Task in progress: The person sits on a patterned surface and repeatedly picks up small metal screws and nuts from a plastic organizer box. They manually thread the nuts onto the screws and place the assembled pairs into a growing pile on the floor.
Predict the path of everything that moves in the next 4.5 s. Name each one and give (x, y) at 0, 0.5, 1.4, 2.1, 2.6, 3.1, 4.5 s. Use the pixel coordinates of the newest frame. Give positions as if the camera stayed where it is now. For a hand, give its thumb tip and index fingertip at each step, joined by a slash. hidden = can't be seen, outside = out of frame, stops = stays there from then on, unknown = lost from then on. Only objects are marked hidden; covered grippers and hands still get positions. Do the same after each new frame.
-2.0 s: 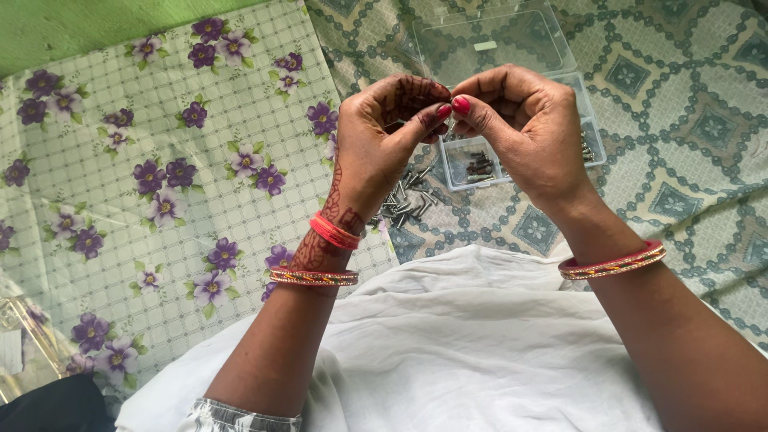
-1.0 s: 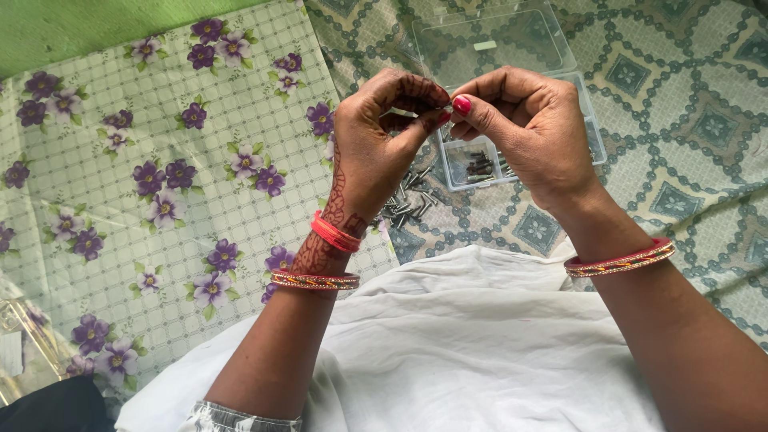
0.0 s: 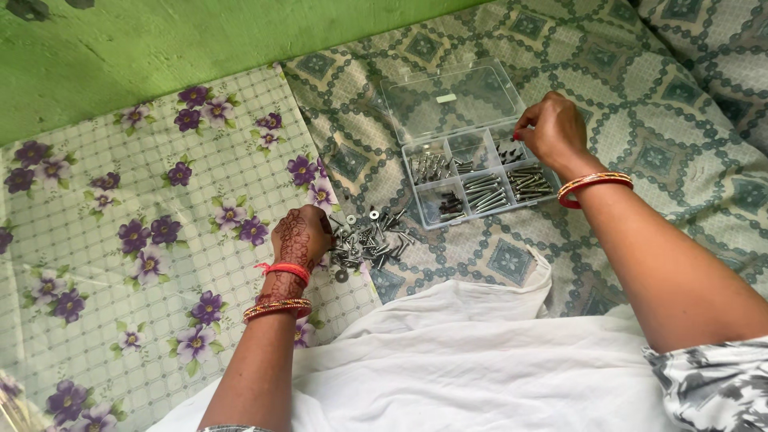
left hand: (328, 238)/(324, 231) (337, 241)/(330, 234) (336, 226)/(355, 203) (339, 218)/(341, 212) (374, 230)/(384, 218) (353, 221)/(360, 215) (402, 168)/(402, 152)
right hand: (518, 136)/(521, 129) (514, 142)/(519, 136) (476, 138)/(479, 134) (413, 208)/(410, 200) (416, 204)/(411, 196) (414, 201)/(409, 195) (426, 167)/(416, 170)

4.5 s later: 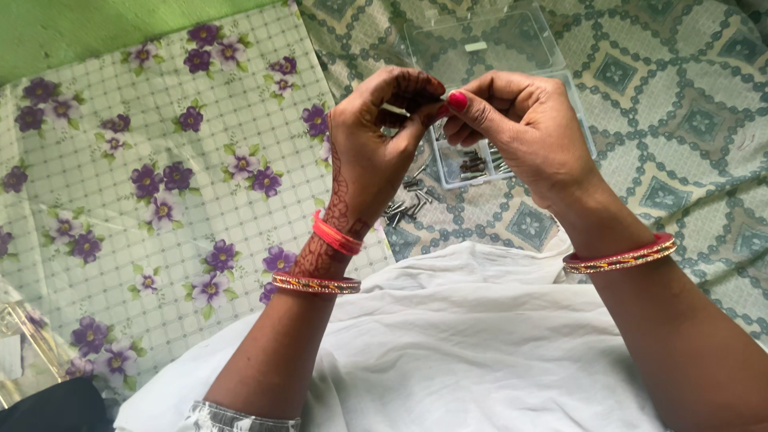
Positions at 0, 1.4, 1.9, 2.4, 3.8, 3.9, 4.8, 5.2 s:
right hand: (458, 102)/(447, 107) (460, 94)/(453, 96) (460, 91)/(453, 92) (457, 96)/(452, 92) (454, 93)/(454, 93) (454, 97)/(451, 95) (456, 90)/(445, 92) (455, 90)/(451, 80)

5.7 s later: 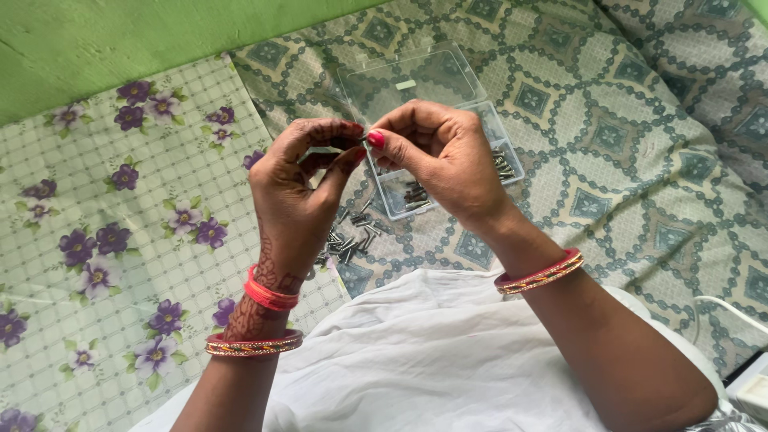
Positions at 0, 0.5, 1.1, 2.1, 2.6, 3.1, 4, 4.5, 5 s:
small dark screw with nut: (365, 139) (481, 114) (480, 132) hidden hidden hidden hidden hidden hidden
left hand: (359, 151)/(353, 129) (350, 158)/(345, 135) (354, 162)/(351, 148) (308, 221)/(310, 213) (311, 231)/(309, 225) (305, 215)/(301, 215) (360, 165)/(367, 156) (364, 155)/(363, 141) (368, 155)/(367, 143)
right hand: (379, 139)/(373, 133) (485, 109)/(487, 106) (484, 131)/(486, 122) (392, 180)/(387, 159) (391, 200)/(383, 187) (392, 193)/(382, 181) (383, 162)/(370, 151) (390, 148)/(380, 145) (391, 150)/(383, 146)

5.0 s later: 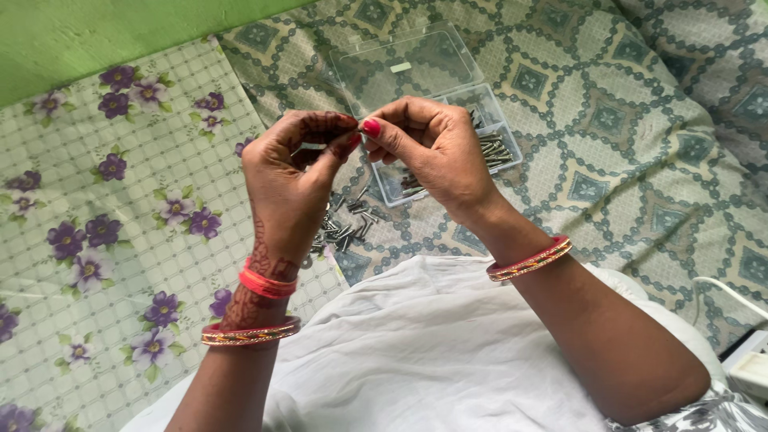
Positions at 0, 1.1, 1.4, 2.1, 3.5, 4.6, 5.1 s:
small dark screw with nut: (360, 128) (359, 128) (358, 126) (359, 130) (454, 75) (486, 111) hidden
left hand: (351, 136)/(349, 124) (348, 136)/(350, 121) (347, 136)/(348, 121) (350, 136)/(351, 122) (351, 139)/(334, 101) (350, 153)/(339, 125) (312, 239)/(292, 212)
right hand: (374, 131)/(366, 128) (372, 128)/(366, 125) (371, 127)/(365, 122) (374, 129)/(368, 128) (462, 74)/(463, 73) (491, 109)/(491, 99) (407, 162)/(398, 148)

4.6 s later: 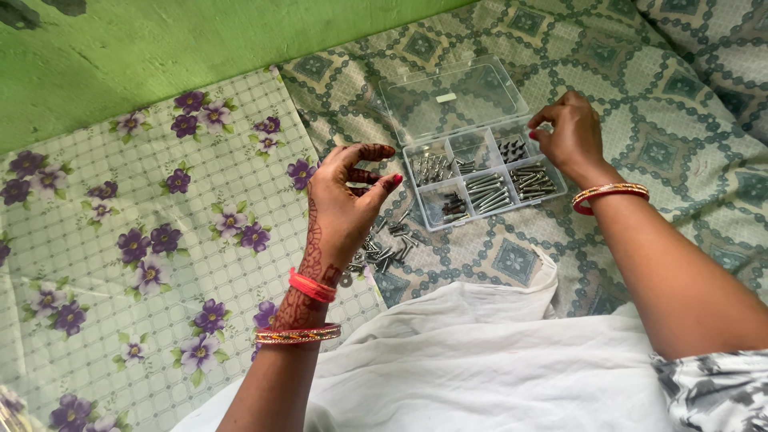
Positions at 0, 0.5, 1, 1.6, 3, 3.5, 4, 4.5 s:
small dark screw with nut: hidden hidden hidden hidden hidden (411, 183) (422, 166) (427, 165)
left hand: (396, 177)/(387, 151) (351, 255)/(334, 228) (329, 224)/(333, 221) (348, 239)/(340, 225) (383, 232)/(388, 223) (410, 191)/(406, 177) (413, 169)/(413, 153) (416, 170)/(418, 157)
right hand: (533, 135)/(533, 126) (450, 188)/(442, 173) (436, 205)/(426, 191) (430, 208)/(422, 195) (422, 212)/(413, 196) (425, 200)/(414, 182) (436, 173)/(425, 167) (441, 167)/(431, 164)

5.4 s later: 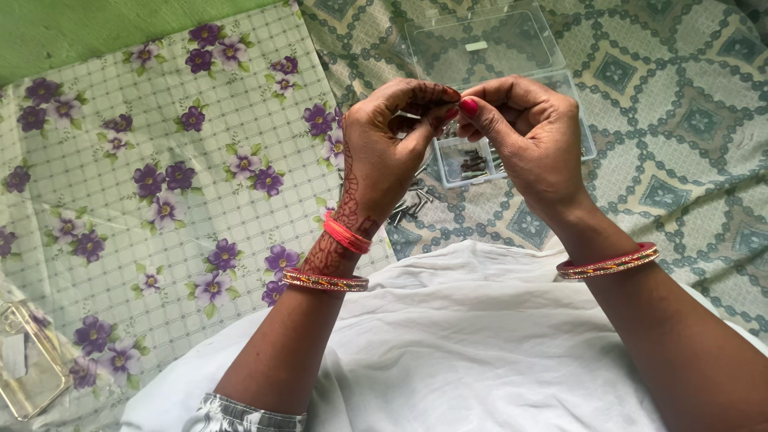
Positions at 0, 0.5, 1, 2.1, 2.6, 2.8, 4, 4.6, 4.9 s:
small dark screw with nut: (457, 104) (455, 101) (463, 97) (533, 49) (574, 101) (571, 106) hidden hidden hidden
left hand: (442, 109)/(450, 92) (441, 105)/(449, 89) (449, 104)/(453, 89) (443, 103)/(434, 62) (402, 118)/(392, 99) (400, 122)/(390, 104) (356, 172)/(356, 171) (359, 160)/(352, 158) (391, 155)/(382, 152)
right hand: (470, 105)/(463, 100) (471, 104)/(463, 98) (475, 101)/(466, 99) (549, 56)/(543, 51) (580, 101)/(582, 92) (578, 103)/(579, 95) (470, 144)/(463, 128) (465, 131)/(456, 116) (444, 145)/(435, 131)

